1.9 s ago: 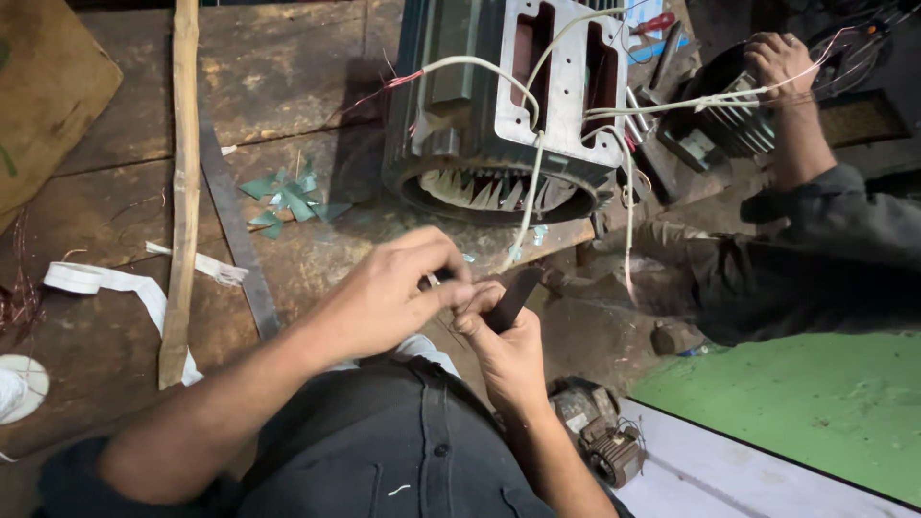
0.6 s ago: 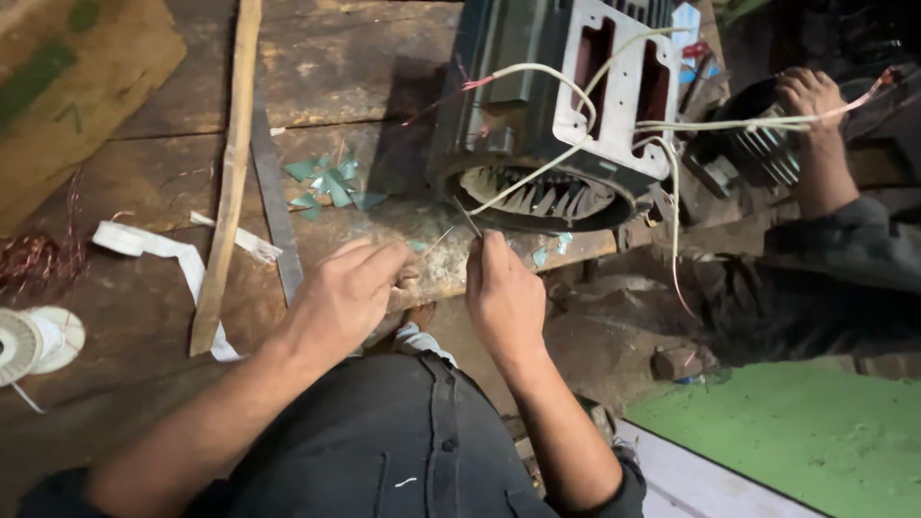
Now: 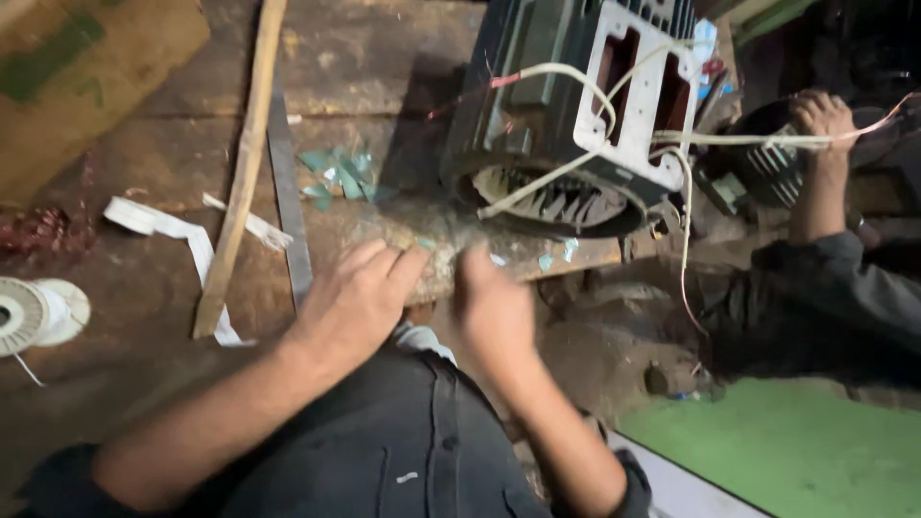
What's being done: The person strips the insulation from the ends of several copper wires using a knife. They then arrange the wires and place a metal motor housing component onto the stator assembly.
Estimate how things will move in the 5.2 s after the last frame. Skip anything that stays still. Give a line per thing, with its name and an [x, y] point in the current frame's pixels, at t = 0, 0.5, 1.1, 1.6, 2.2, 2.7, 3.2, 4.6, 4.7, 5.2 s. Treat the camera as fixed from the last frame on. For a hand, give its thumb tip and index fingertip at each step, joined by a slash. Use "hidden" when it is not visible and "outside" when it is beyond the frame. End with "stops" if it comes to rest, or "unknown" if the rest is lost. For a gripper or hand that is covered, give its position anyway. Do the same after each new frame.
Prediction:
dark flat knife blade: [459, 242] [459, 241] [488, 224] [475, 252] [495, 220] [480, 270] [488, 230] [488, 236] [467, 254] [536, 248]
white-sleeved copper lead wire: [518, 194] [517, 196] [520, 194] [535, 202] [524, 189] [531, 195] [519, 197] [521, 203] [519, 199] [542, 214]
left hand: [402, 281]/[413, 257] [386, 274]/[421, 247] [401, 284]/[421, 253] [426, 264]/[430, 250] [395, 295]/[423, 266] [420, 275]/[413, 243] [402, 299]/[403, 291] [428, 294]/[426, 288] [428, 290]/[426, 283] [443, 298]/[452, 288]
right hand: [451, 284]/[465, 272] [465, 266]/[475, 268] [472, 269]/[481, 269] [480, 279]/[488, 263] [472, 276]/[480, 269] [475, 287]/[482, 281] [471, 259]/[480, 249] [479, 271]/[489, 266] [466, 282]/[475, 271] [522, 273]/[527, 256]

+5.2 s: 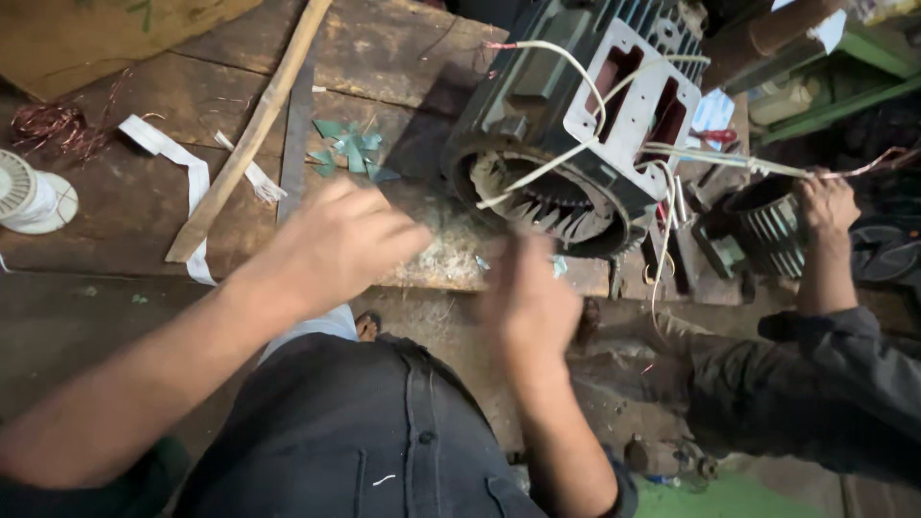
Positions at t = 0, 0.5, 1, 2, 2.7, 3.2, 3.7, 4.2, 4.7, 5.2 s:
dark flat knife blade: [512, 230] [470, 206] [444, 235] [447, 224] [572, 252] [549, 282] [500, 255] [487, 261] [496, 293] [474, 270]
white-sleeved copper lead wire: [518, 184] [510, 175] [516, 179] [506, 178] [535, 159] [534, 159] [529, 188] [536, 201] [543, 207] [532, 193]
left hand: [408, 248]/[419, 240] [397, 249]/[397, 246] [387, 241]/[406, 229] [396, 238]/[412, 226] [484, 229]/[487, 179] [491, 204]/[469, 174] [419, 225]/[417, 227] [429, 230]/[426, 216] [470, 249]/[466, 233] [503, 147]/[534, 152]
right hand: [494, 252]/[503, 237] [456, 256]/[460, 245] [452, 254]/[465, 235] [452, 240]/[465, 243] [552, 270]/[545, 273] [533, 296]/[524, 304] [451, 237]/[451, 236] [451, 241]/[450, 249] [453, 275]/[455, 273] [396, 289]/[398, 286]

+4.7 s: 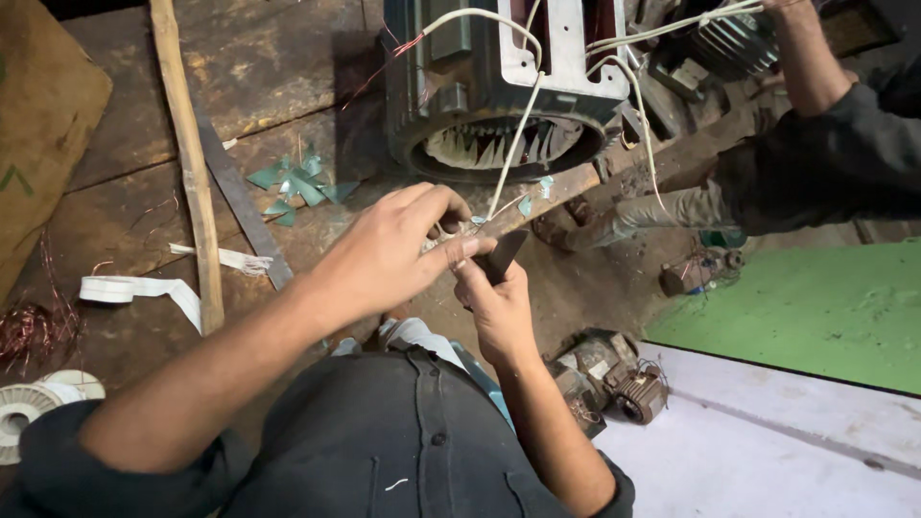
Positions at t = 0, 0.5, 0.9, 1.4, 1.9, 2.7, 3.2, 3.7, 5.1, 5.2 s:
dark flat knife blade: [502, 258] [474, 250] [450, 243] [417, 235] [422, 218] [434, 188] [436, 243] [397, 232] [397, 247] [426, 229]
white-sleeved copper lead wire: [508, 165] [494, 164] [472, 159] [466, 157] [458, 151] [457, 148] [482, 163] [454, 139] [465, 148] [470, 151]
left hand: [467, 246]/[453, 230] [451, 146]/[482, 136] [425, 211]/[437, 208] [348, 277]/[377, 246] [363, 277]/[375, 256] [353, 264]/[364, 237] [398, 279]/[405, 265] [327, 253]/[351, 224] [373, 268]/[373, 247] [394, 277]/[393, 256]
right hand: [458, 262]/[457, 259] [418, 303]/[418, 299] [431, 295]/[442, 271] [421, 255]/[430, 244] [430, 249]/[438, 242] [426, 223]/[446, 229] [435, 257]/[449, 246] [411, 239]/[426, 230] [405, 257]/[413, 240] [429, 248]/[438, 239]

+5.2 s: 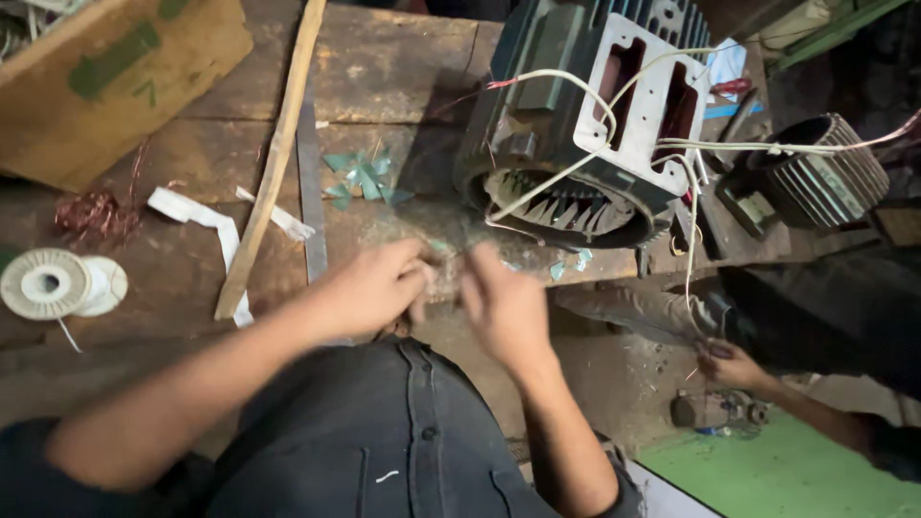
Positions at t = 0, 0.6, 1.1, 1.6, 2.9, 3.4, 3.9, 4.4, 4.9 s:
dark flat knife blade: [462, 252] [480, 224] [531, 251] [484, 244] [536, 278] [468, 305] [555, 326] [575, 315] [547, 301]
white-sleeved copper lead wire: [524, 199] [517, 196] [536, 209] [520, 201] [529, 212] [524, 221] [530, 194] [519, 174] [519, 186]
left hand: [418, 283]/[425, 265] [407, 289]/[413, 273] [421, 285]/[428, 271] [419, 302]/[428, 285] [446, 300]/[457, 299] [401, 325]/[418, 305] [492, 316]/[452, 278] [490, 199]/[466, 166] [495, 196]/[457, 176]
right hand: [458, 269]/[468, 265] [459, 263]/[467, 255] [514, 263]/[527, 258] [461, 271]/[475, 265] [526, 293]/[533, 274] [463, 302]/[472, 292] [536, 326]/[529, 322] [556, 324]/[552, 323] [533, 311]/[533, 309]

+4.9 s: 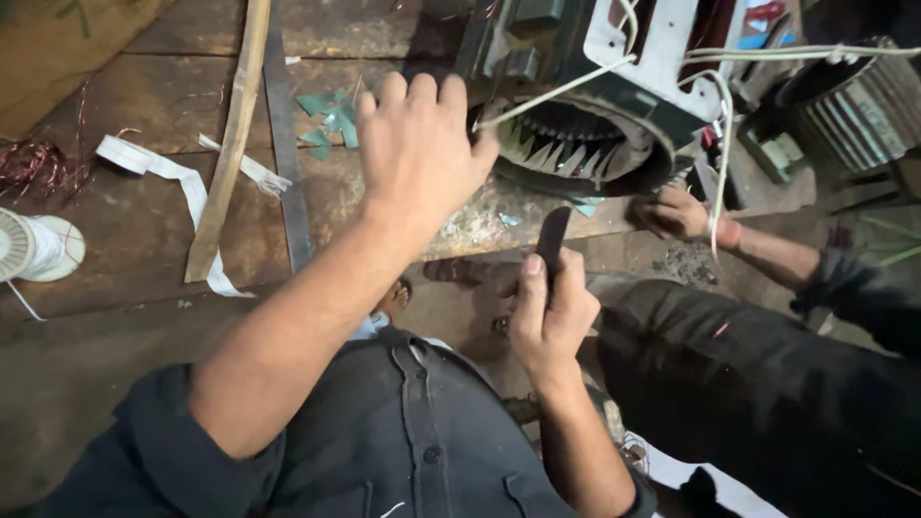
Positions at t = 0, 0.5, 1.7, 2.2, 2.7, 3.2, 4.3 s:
dark flat knife blade: [550, 245] [457, 220] [581, 275] [567, 280] [481, 226] [475, 200] [487, 194]
white-sleeved copper lead wire: [518, 111] [518, 148] [578, 93] [569, 151] [534, 136] [524, 121] [518, 116]
left hand: [491, 124]/[446, 101] [423, 236]/[420, 224] [520, 177]/[554, 190] [513, 225]/[514, 194] [398, 232]/[422, 213] [370, 229]/[391, 209] [369, 210]/[394, 179]
right hand: [534, 255]/[535, 253] [457, 225]/[471, 223] [574, 292]/[559, 293] [560, 298]/[547, 299] [477, 230]/[488, 217] [468, 208]/[481, 210] [459, 225]/[466, 213]

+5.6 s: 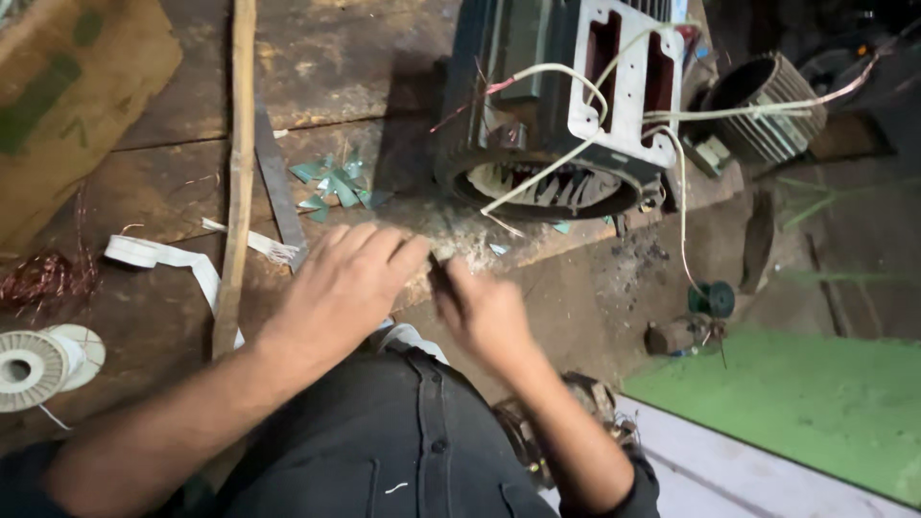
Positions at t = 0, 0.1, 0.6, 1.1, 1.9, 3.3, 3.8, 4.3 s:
dark flat knife blade: [439, 270] [484, 212] [427, 252] [427, 270] [453, 246] [598, 283] [481, 223] [478, 239]
white-sleeved copper lead wire: [518, 189] [519, 181] [522, 190] [516, 188] [514, 187] [540, 172] [518, 198] [517, 197]
left hand: [401, 275]/[419, 247] [405, 274]/[418, 249] [389, 285]/[421, 262] [392, 263]/[407, 246] [402, 274]/[414, 257] [518, 199]/[505, 197] [402, 287]/[421, 261] [393, 285]/[417, 265]
right hand: [447, 266]/[455, 260] [461, 255]/[465, 254] [460, 274]/[469, 268] [433, 282]/[444, 258] [450, 258]/[463, 252] [574, 293]/[568, 294] [460, 264]/[475, 267] [456, 263]/[474, 268]

